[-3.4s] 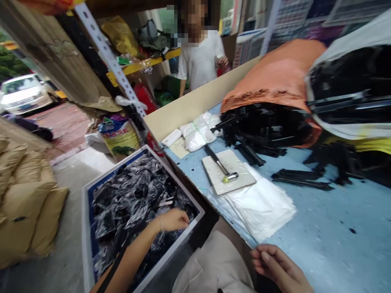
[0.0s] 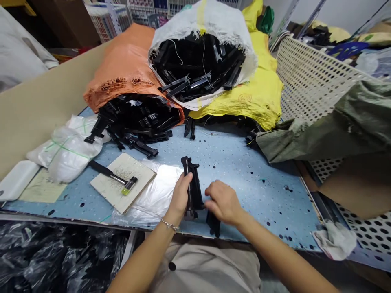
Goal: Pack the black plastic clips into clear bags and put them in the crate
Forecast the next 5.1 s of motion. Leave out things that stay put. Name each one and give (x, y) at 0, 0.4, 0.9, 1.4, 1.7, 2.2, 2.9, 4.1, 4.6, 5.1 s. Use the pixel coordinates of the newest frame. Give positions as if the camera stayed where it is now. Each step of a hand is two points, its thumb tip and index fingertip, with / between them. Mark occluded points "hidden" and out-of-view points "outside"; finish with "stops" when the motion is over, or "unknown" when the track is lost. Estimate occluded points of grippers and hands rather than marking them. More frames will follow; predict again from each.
black plastic clip: (192, 187) (208, 202) (212, 210) stops
black plastic clip: (190, 128) (190, 128) (190, 128) (188, 133) (187, 175) (188, 188) (202, 202) (227, 206) stops
black plastic clip: (251, 137) (251, 137) (251, 137) (251, 137) (251, 137) (251, 137) (253, 130) (198, 198) (191, 190) (202, 203)
left hand: (195, 173)/(199, 176) (206, 192)/(203, 184) (193, 176)/(195, 170) (187, 173)/(188, 168) (177, 162)/(187, 158) (188, 173)/(190, 171) (200, 192)/(197, 182) (206, 185)/(205, 181) (197, 178)/(194, 174) (197, 190)/(195, 178)
right hand: (204, 196)/(205, 197) (193, 144)/(197, 146) (199, 142)/(198, 144) (190, 130)/(185, 135) (205, 172)/(196, 184) (196, 181)/(199, 186) (246, 134)/(241, 135) (207, 176)/(206, 177) (197, 211)/(198, 215) (231, 151)/(232, 147)

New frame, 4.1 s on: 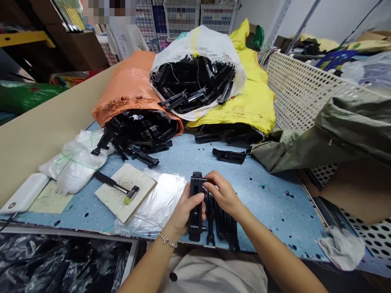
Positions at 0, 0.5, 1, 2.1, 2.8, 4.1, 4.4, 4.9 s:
black plastic clip: (196, 206) (189, 198) (202, 211) (210, 211) stops
black plastic clip: (230, 155) (230, 155) (224, 154) (195, 194) (188, 203) (177, 192) (171, 191) (158, 213)
left hand: (202, 192)/(202, 188) (194, 186)/(192, 182) (196, 199)/(194, 186) (193, 182)/(198, 186) (188, 195)/(188, 189) (159, 192)/(159, 198) (159, 193)/(157, 196) (146, 198)/(154, 182)
right hand: (204, 183)/(203, 185) (195, 218)/(197, 223) (228, 159)/(229, 155) (201, 220)/(204, 222) (214, 159)/(213, 151) (190, 202)/(183, 198) (184, 198)/(178, 198) (180, 209)/(169, 218)

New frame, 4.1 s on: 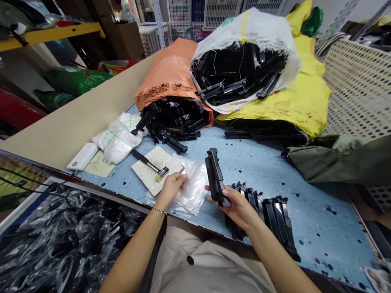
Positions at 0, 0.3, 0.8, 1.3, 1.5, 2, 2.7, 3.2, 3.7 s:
black plastic clip: (238, 208) (238, 208) (238, 208) (238, 208) (238, 208) (238, 208) (238, 208) (232, 213) (207, 180)
black plastic clip: (216, 177) (210, 175) (195, 192) (198, 185) (183, 192) hidden hidden hidden hidden
clear plastic bag: (191, 184) (189, 186) (186, 185) (200, 181) (191, 185) hidden hidden hidden hidden
clear plastic bag: hidden hidden hidden hidden hidden hidden hidden (193, 186) (185, 190)
left hand: (188, 176)/(186, 182) (187, 177)/(185, 180) (175, 179)/(183, 167) (191, 215)/(210, 203) (198, 234)/(213, 211) (77, 266)/(83, 263) (176, 219)/(182, 217) (190, 187)/(186, 190) (187, 185)/(181, 185)
right hand: (221, 191)/(213, 186) (216, 186)/(208, 185) (209, 196)/(198, 201) (208, 196)/(207, 198) (197, 216)/(196, 204) (189, 228)/(185, 222) (206, 216)/(203, 211) (236, 200)/(220, 198) (203, 189)/(197, 188)

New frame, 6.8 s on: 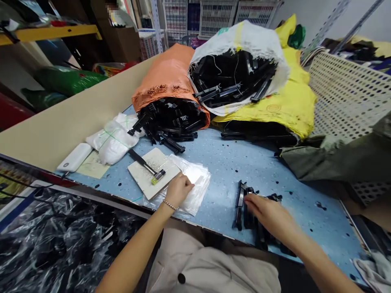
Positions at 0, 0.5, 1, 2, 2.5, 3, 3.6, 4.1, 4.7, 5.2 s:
black plastic clip: (261, 228) (261, 228) (261, 228) (261, 228) (261, 228) (261, 228) (253, 215) (229, 203) (199, 178) (206, 186)
black plastic clip: (244, 206) (230, 198) (195, 178) (158, 206) hidden hidden hidden hidden hidden hidden
clear plastic bag: (193, 186) (192, 186) (184, 189) (176, 196) hidden hidden hidden hidden hidden hidden
clear plastic bag: hidden hidden hidden hidden hidden hidden (192, 186) (191, 187) (183, 191) (189, 195)
left hand: (193, 186)/(192, 190) (185, 183)/(183, 186) (180, 179)/(178, 179) (192, 246)/(202, 227) (40, 243)/(39, 239) (175, 213)/(175, 214) (185, 187)/(186, 189) (183, 187)/(181, 186) (177, 187)/(171, 179) (188, 189)/(193, 185)
right hand: (245, 206)/(242, 208) (236, 204)/(233, 195) (196, 185)/(194, 186) (193, 226)/(193, 219) (192, 224)/(190, 225) (252, 206)/(254, 196) (255, 220)/(253, 210) (229, 205)/(223, 200) (202, 185)/(197, 184) (205, 193)/(199, 191)

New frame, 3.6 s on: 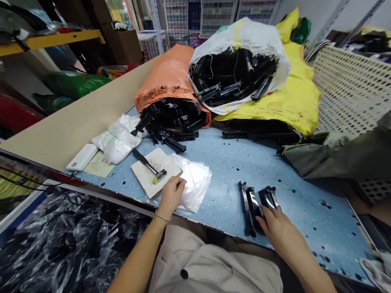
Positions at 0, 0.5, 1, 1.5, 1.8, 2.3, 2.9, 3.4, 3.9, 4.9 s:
black plastic clip: (251, 209) (225, 196) (197, 173) (203, 181) (201, 181) (197, 184) (193, 187) (206, 181) (203, 203) hidden
clear plastic bag: (193, 183) (192, 184) (184, 187) (190, 191) (192, 189) (188, 188) (184, 189) (188, 188) (185, 191) hidden
left hand: (186, 184)/(187, 186) (184, 184)/(182, 183) (178, 184)/(172, 176) (188, 186)/(194, 181) (191, 189)/(192, 182) (190, 186)/(184, 189) (186, 184)/(179, 184) (177, 186)/(182, 185) (184, 188)/(192, 172) (80, 245)/(79, 245)
right hand: (256, 216)/(254, 206) (229, 201)/(223, 196) (202, 182)/(197, 181) (205, 190)/(199, 188) (204, 189)/(200, 190) unknown

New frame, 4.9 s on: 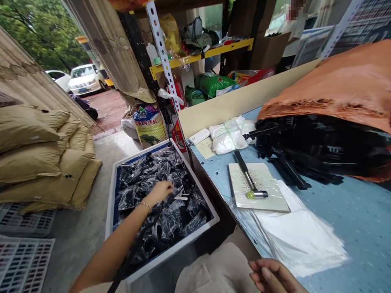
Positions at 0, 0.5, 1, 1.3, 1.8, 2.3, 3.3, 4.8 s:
clear plastic bag: hidden hidden (306, 240) (305, 245) (305, 244) (294, 246) (301, 245) (307, 254)
left hand: (176, 192)/(176, 191) (204, 214)/(200, 215) (304, 255)/(299, 257) (302, 248)/(300, 249) (298, 234)/(295, 235) (305, 235)/(292, 229) (316, 249)/(292, 230) (299, 266)/(349, 268)

